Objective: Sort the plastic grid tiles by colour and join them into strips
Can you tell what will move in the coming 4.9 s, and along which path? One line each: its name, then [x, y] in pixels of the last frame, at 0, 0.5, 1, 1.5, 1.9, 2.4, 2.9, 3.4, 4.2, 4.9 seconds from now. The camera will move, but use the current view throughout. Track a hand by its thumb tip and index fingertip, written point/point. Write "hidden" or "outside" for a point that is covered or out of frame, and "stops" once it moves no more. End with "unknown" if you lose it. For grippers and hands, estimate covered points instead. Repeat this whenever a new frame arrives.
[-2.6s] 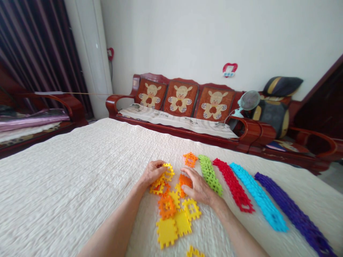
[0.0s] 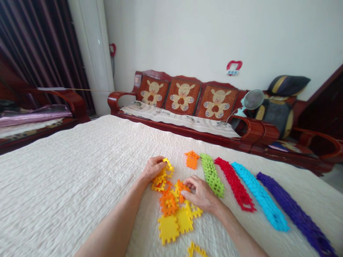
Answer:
solid orange square tile: [192, 163] [192, 163] [192, 163] [192, 163] [192, 163] [192, 163] hidden hidden [185, 165] [185, 173]
orange triangle tile: [183, 191] [184, 189] [187, 188] [188, 192] [188, 188] [187, 181] [190, 183] stops
right hand: [185, 192]/[184, 187] [188, 188]/[187, 188] [189, 184]/[186, 183] [189, 185]/[185, 185] [191, 184]/[187, 184] [193, 177]/[188, 176] [188, 157]/[194, 148] [187, 156]/[192, 147] [182, 165]/[182, 154] [187, 155]/[191, 148]

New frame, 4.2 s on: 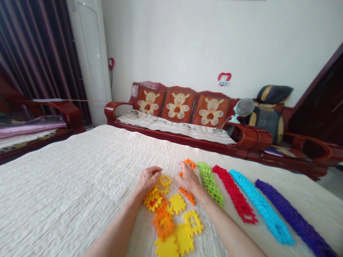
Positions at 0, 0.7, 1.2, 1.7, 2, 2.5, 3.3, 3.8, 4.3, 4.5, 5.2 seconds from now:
solid orange square tile: [182, 175] [183, 184] stops
orange triangle tile: [188, 195] [188, 195] [188, 195] [188, 195] [188, 195] [188, 195] [188, 195] [187, 195] [189, 163] stops
orange square frame tile: hidden hidden [189, 172] [180, 181] stops
right hand: [180, 175]/[179, 164] [184, 165]/[188, 156] [188, 176]/[187, 162] [181, 182]/[180, 169] [190, 166]/[186, 156] [185, 164]/[185, 162] [190, 168]/[185, 159] [187, 199]/[183, 184] [195, 165]/[189, 157] [194, 163]/[187, 156] [184, 186]/[177, 174]

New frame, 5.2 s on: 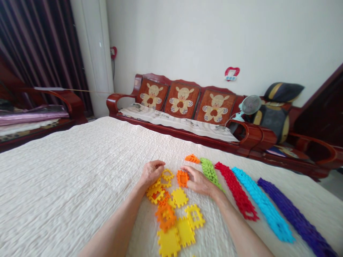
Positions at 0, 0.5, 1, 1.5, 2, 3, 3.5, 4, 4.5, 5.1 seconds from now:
solid orange square tile: [185, 179] [185, 179] [185, 179] [185, 179] [185, 179] [187, 176] [193, 166] stops
orange square frame tile: [182, 178] [185, 180] [194, 167] [194, 162] [194, 163] [194, 161] hidden hidden hidden hidden
right hand: [186, 182]/[180, 169] [188, 179]/[183, 175] [195, 166]/[191, 165] [196, 159]/[194, 158] [193, 167]/[189, 163] [187, 181]/[184, 169] [195, 170]/[193, 161] stops

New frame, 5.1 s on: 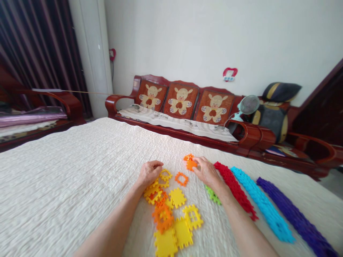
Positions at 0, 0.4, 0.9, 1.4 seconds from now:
right hand: [194, 168]/[191, 161] [181, 184]/[176, 177] [190, 186]/[178, 178] [182, 186]/[183, 178]

